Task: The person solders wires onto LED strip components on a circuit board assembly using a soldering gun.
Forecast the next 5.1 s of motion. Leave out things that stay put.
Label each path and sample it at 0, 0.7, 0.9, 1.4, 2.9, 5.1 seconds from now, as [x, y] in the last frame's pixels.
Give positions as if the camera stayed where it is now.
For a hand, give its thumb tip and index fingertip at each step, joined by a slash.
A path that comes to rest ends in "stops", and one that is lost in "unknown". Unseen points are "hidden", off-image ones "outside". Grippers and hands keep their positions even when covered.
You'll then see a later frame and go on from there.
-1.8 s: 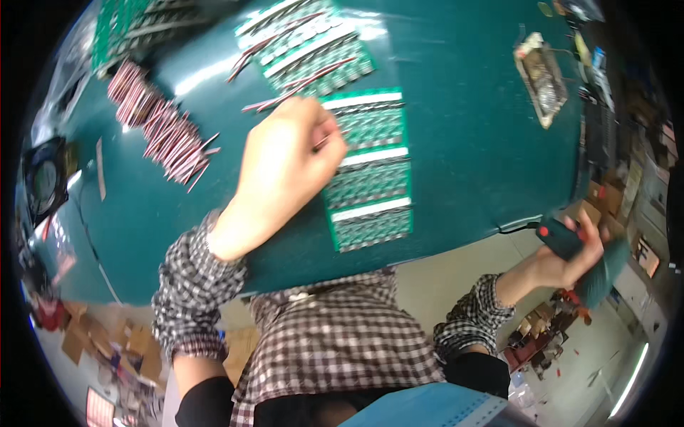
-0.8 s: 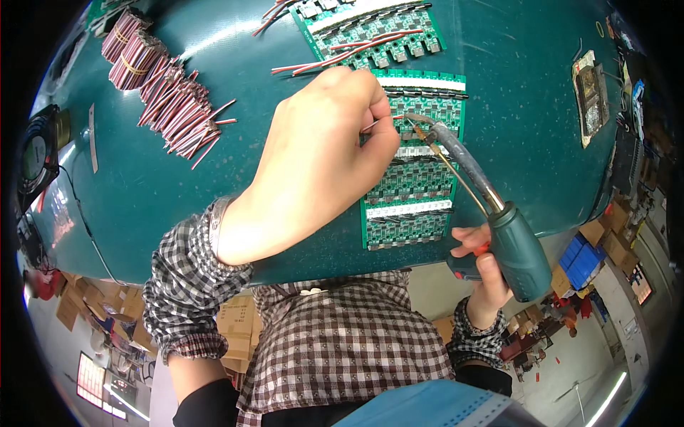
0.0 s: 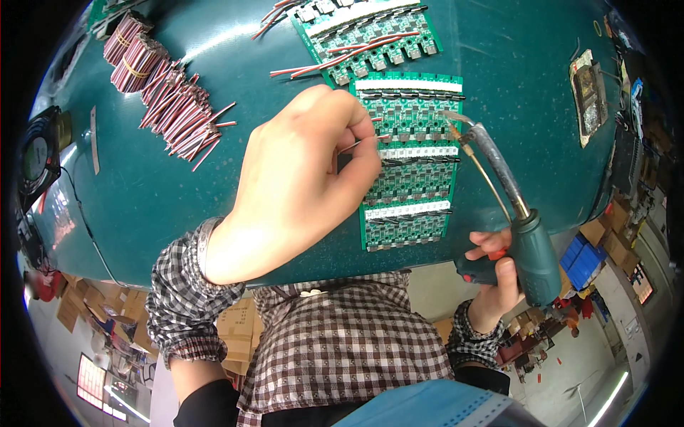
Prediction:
green soldering gun: [530, 241] [610, 225] [595, 230] [568, 235] [545, 237] [515, 236]
short red and white wire: [362, 142] [357, 136] [358, 138] [358, 123] [373, 128] hidden
left hand: [358, 144]/[357, 138] [351, 137]/[344, 132] [351, 137]/[345, 132] [354, 129]/[351, 120] [367, 127]/[367, 122] unknown
right hand: [506, 263]/[502, 223] [605, 220]/[602, 208] [589, 226]/[587, 208] [574, 245]/[560, 234] [533, 264]/[520, 222] [487, 264]/[490, 220]

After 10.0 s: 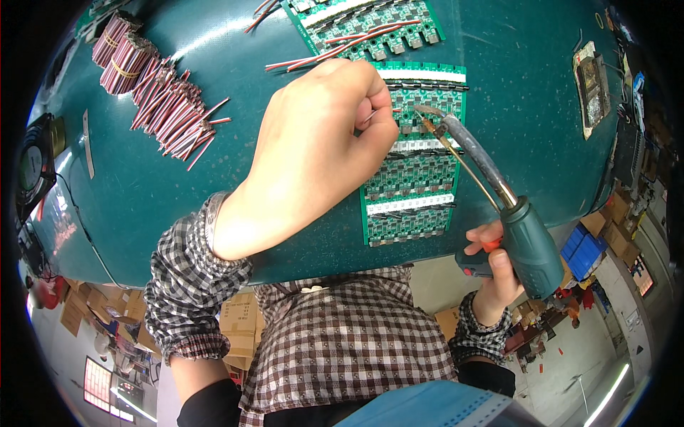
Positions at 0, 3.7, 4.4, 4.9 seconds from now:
right hand: [495, 254]/[495, 216] [495, 260]/[493, 229] [502, 254]/[497, 213] [501, 253]/[496, 211]

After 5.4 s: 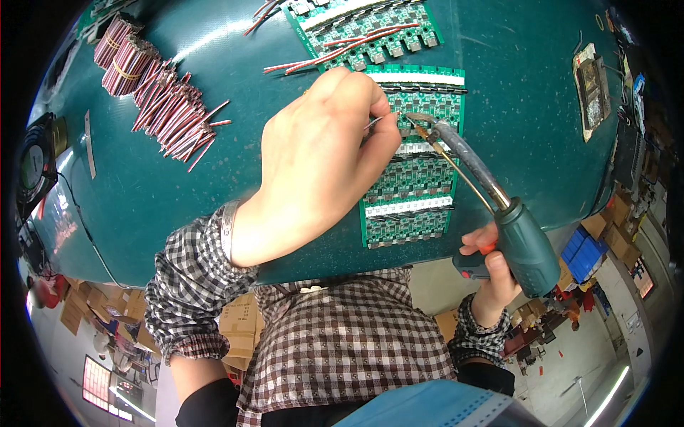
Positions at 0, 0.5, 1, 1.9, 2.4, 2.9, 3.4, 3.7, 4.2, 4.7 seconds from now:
green soldering gun: [519, 228] [519, 229] [519, 229] [516, 229] [520, 230] [524, 231] [536, 227] [542, 222] [547, 223] [551, 223]

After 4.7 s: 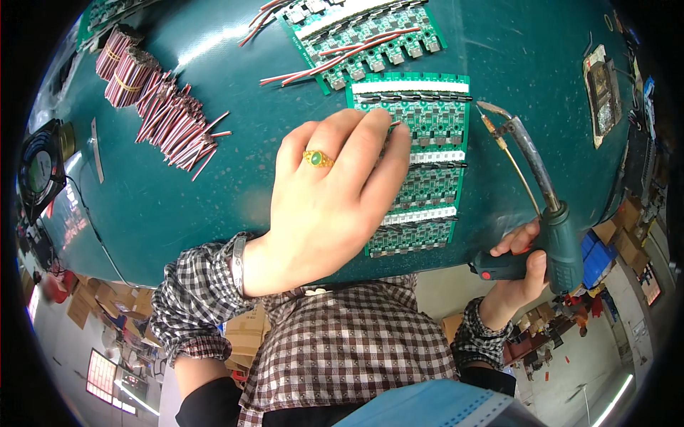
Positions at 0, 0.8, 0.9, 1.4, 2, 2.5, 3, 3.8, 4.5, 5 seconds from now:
green soldering gun: [558, 232] [619, 262] [610, 238] [596, 233] [589, 240] [585, 244] [573, 249] [544, 246] [533, 241] [527, 239]
short red and white wire: hidden hidden [197, 144] [235, 144] [377, 138] [380, 113] [390, 119] stops
left hand: [369, 164]/[400, 132] [196, 151]/[184, 154] [196, 149]/[184, 152] [223, 164]/[218, 158] [368, 143]/[371, 137] [373, 115]/[376, 105] [390, 121]/[390, 115] [391, 120]/[390, 116] unknown
right hand: [540, 256]/[532, 220] [609, 258]/[611, 240] [599, 233]/[597, 216] [583, 233]/[580, 212] [574, 247]/[571, 218] [565, 256]/[567, 223] [552, 269]/[555, 225] [519, 271]/[518, 226] [502, 267]/[499, 234] [498, 264]/[500, 226]

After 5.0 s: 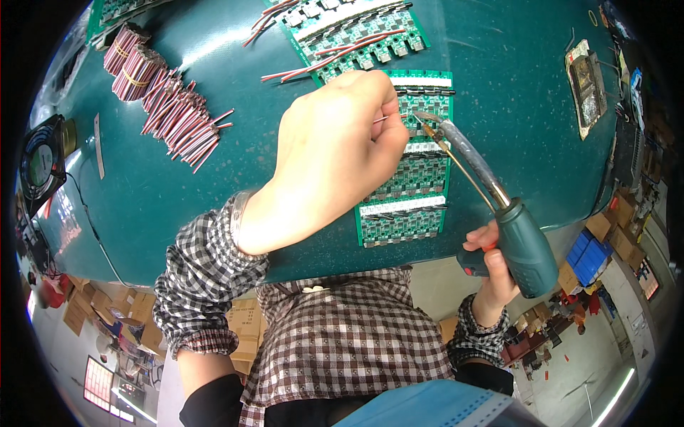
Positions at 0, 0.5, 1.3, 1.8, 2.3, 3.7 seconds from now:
green soldering gun: [518, 230] [516, 228] [515, 226] [514, 226] [525, 229] [601, 234]
right hand: [490, 255]/[491, 219] [485, 252]/[487, 217] [487, 250]/[488, 217] [486, 248]/[486, 220] [496, 253]/[495, 223] [585, 244]/[589, 228]

